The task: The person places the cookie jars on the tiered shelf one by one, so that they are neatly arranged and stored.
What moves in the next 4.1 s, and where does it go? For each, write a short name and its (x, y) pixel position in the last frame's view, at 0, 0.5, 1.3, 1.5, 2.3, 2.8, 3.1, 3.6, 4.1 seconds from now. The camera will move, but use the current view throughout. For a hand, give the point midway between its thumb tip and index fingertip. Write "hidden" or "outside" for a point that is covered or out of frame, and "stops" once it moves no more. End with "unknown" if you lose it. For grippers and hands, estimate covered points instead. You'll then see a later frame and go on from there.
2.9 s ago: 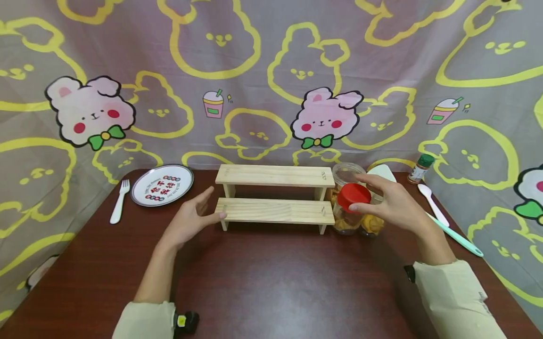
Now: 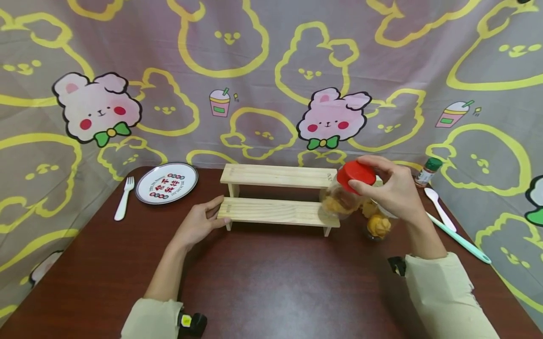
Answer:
cookie jar with red lid: (346, 191) (324, 182) (284, 166) (278, 164) (262, 156) (255, 153) (253, 153) (247, 151) (245, 151)
right hand: (354, 172) (333, 164) (292, 147) (284, 146) (260, 136) (249, 132) (246, 131) (239, 129) (236, 128)

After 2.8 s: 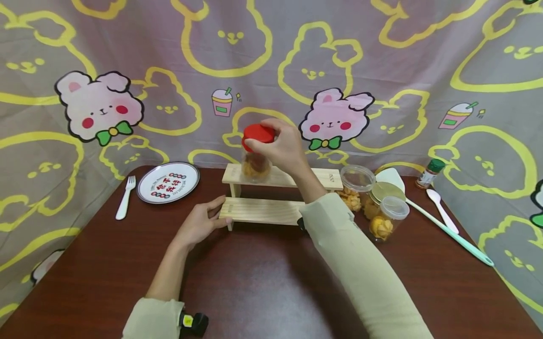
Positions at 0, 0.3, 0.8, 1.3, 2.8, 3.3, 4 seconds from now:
right hand: (251, 132) (248, 131) (241, 129) (239, 128) (271, 143) (294, 149) (322, 160)

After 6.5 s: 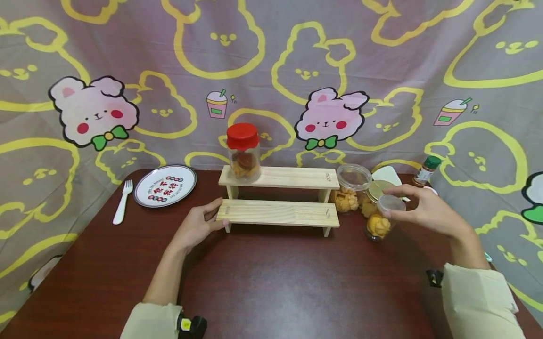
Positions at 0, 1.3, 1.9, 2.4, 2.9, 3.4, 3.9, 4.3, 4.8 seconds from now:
slim cookie jar with frosted lid: (384, 218) (378, 200) (370, 190) (358, 185) (351, 171) (336, 166) (323, 163) (321, 161) (316, 157)
right hand: (383, 204) (385, 185) (378, 174) (369, 167) (361, 155) (343, 149) (323, 144) (319, 140) (314, 137)

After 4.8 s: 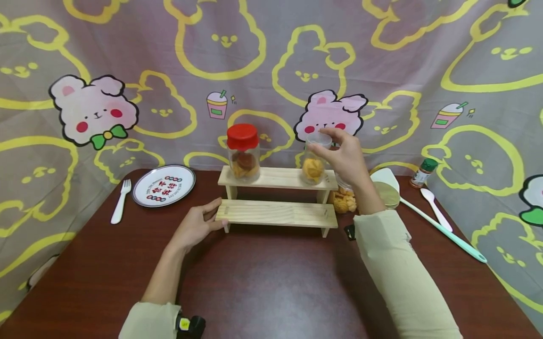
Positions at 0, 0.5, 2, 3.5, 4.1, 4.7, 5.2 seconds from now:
wide clear cookie jar: (345, 193) (345, 193) (345, 193) (348, 189) (349, 192) (351, 191) (356, 193)
right hand: (314, 138) (310, 136) (341, 154) (350, 178) (352, 179) (355, 176) (360, 176)

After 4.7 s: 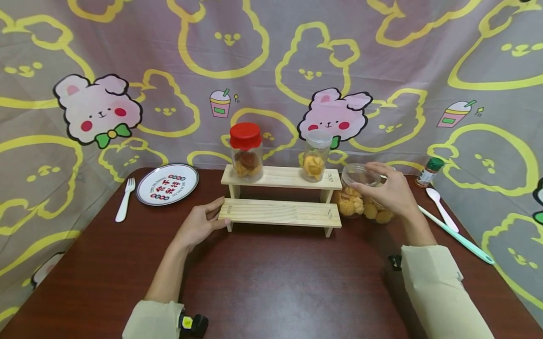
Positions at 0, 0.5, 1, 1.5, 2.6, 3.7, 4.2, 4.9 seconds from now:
wide clear cookie jar: (356, 191) (360, 193) (366, 213) stops
clear round jar lid: (361, 175) (367, 175) (368, 171) (370, 168) (378, 172) (379, 192) (376, 198) (375, 196)
right hand: (359, 175) (364, 175) (365, 172) (367, 169) (376, 173) (376, 193) (372, 201) (368, 200)

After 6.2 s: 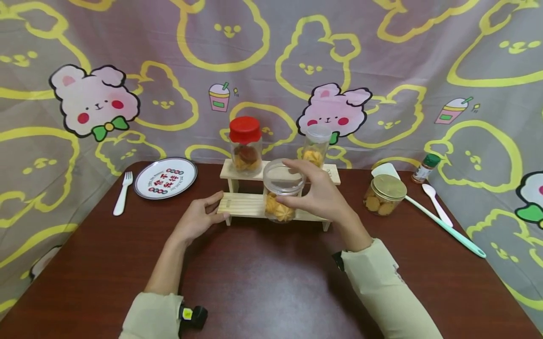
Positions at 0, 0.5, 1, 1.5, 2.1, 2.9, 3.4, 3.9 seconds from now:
wide clear cookie jar: (283, 192) (260, 189) (248, 190) stops
clear round jar lid: (284, 176) (260, 174) (247, 175) stops
right hand: (279, 182) (255, 179) (242, 180) (243, 180) (291, 176) (375, 174) (380, 186) (382, 184)

